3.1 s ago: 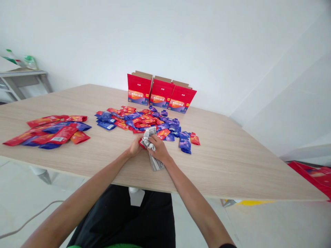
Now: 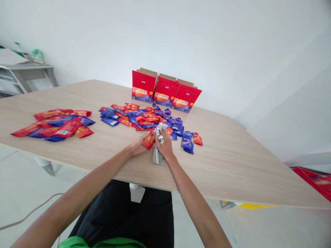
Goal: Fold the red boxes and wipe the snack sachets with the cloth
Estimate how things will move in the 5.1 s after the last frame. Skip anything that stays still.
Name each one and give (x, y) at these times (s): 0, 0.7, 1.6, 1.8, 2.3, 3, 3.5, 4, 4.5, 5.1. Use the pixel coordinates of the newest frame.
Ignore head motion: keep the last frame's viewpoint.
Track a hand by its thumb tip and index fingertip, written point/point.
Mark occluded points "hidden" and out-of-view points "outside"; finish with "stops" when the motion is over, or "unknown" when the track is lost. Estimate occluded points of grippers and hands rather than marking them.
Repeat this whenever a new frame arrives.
grey and white striped cloth: (159, 143) (160, 143) (159, 144) (158, 144) (159, 143) (157, 144) (156, 144) (157, 144) (149, 148) (148, 149)
red snack sachet: (149, 141) (150, 141) (56, 115) (58, 116) (63, 119) stops
blue snack sachet: (110, 121) (110, 121) (110, 121) (110, 121) (112, 121) (118, 125) (148, 140) stops
left hand: (151, 132)/(156, 134) (155, 138)/(156, 135) (69, 113)/(55, 105) (69, 116)/(54, 107) (120, 126)/(118, 122) (115, 122)/(119, 121) (147, 133)/(152, 133) (146, 137)/(151, 136) stops
right hand: (156, 136)/(155, 132) (155, 139)/(153, 135) (155, 137)/(153, 134) (155, 137)/(153, 134) (156, 136)/(155, 134) (153, 138)/(151, 136) (150, 143)/(148, 138) (154, 139)/(152, 133) (145, 149)/(141, 144) (144, 151)/(140, 146)

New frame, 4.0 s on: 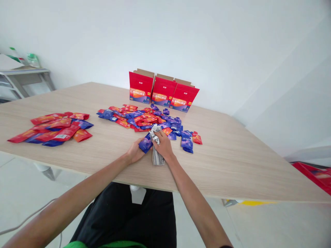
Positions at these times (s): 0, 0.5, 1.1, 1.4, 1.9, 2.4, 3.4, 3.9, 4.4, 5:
grey and white striped cloth: (156, 144) (148, 148) (147, 150) (159, 142) (152, 145) (160, 140) (148, 150) (151, 148) (155, 144) (154, 145)
blue snack sachet: (146, 143) (147, 143) (147, 143) (147, 143) (142, 145) (146, 142) (139, 150) (143, 150) (145, 146) (145, 146)
right hand: (153, 139)/(151, 134) (144, 150)/(141, 145) (143, 152)/(139, 147) (155, 139)/(153, 133) (148, 144)/(146, 139) (158, 134)/(158, 133) (145, 152)/(140, 147) (147, 150)/(144, 145) (151, 142)/(148, 137) (149, 144)/(146, 139)

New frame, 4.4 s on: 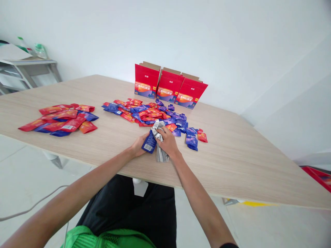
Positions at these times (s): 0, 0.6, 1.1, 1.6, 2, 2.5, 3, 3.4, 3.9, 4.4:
grey and white striped cloth: (159, 139) (158, 141) (156, 145) (157, 144) (158, 142) (162, 139) (162, 138) (160, 139) (155, 140) (149, 146)
blue snack sachet: (150, 141) (149, 141) (125, 112) (81, 113) (86, 116) stops
blue snack sachet: hidden hidden hidden hidden hidden (136, 118) (128, 116) (149, 137) hidden hidden
left hand: (151, 133)/(155, 134) (150, 132)/(153, 133) (126, 113)/(126, 109) (87, 116)/(85, 108) (110, 114)/(113, 109) (135, 123)/(138, 115) (129, 120)/(132, 118) (151, 129)/(154, 135) unknown
right hand: (155, 137)/(152, 132) (153, 139)/(150, 134) (152, 145)/(148, 141) (152, 143)/(148, 139) (154, 139)/(151, 135) (159, 135)/(156, 131) (158, 134)/(156, 130) (155, 137)/(153, 133) (150, 142)/(148, 135) (144, 151)/(141, 144)

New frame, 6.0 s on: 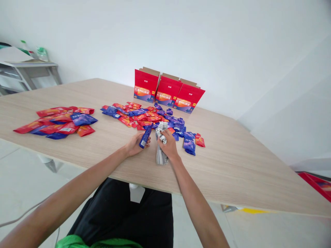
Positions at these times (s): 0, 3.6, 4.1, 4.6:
grey and white striped cloth: (161, 142) (153, 147) (154, 146) (157, 144)
blue snack sachet: (146, 136) (123, 123) (102, 117) (78, 111)
left hand: (146, 133)/(149, 135) (119, 119)/(122, 120) unknown
right hand: (158, 138)/(156, 134) (147, 148)/(146, 143) (149, 146)/(147, 142) (152, 142)/(151, 138)

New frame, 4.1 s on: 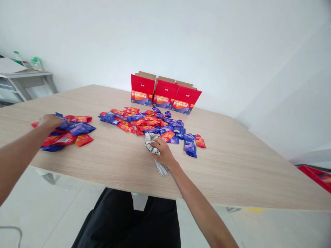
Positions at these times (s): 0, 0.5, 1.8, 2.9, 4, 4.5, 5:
grey and white striped cloth: (155, 151) (157, 149) (158, 147) (155, 151) (154, 151) (161, 147) (160, 146)
blue snack sachet: (101, 128) (77, 123) stops
right hand: (149, 152)/(148, 147) (153, 147)/(151, 144) (153, 148)/(152, 143) (150, 151)/(148, 146) (150, 153)/(147, 150) (157, 143)/(155, 139) (156, 143)/(154, 139)

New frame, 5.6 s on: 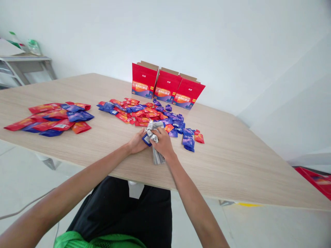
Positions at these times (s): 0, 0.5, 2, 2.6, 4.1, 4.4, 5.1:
grey and white striped cloth: (155, 140) (162, 136) (148, 145) (154, 142) (150, 144) (156, 142) (156, 141)
blue snack sachet: (147, 139) (152, 137) (140, 145) (146, 143) (141, 136) (86, 101) (65, 112)
left hand: (149, 129)/(153, 131) (153, 135)/(156, 132) (148, 133)/(151, 135) (148, 131)/(154, 134) (141, 126)/(149, 129) (82, 95)/(87, 100) unknown
right hand: (150, 138)/(148, 133) (161, 129)/(160, 126) (146, 148)/(142, 146) (149, 140)/(146, 138) (146, 146)/(144, 144) (152, 139)/(149, 136) (152, 139)/(149, 136)

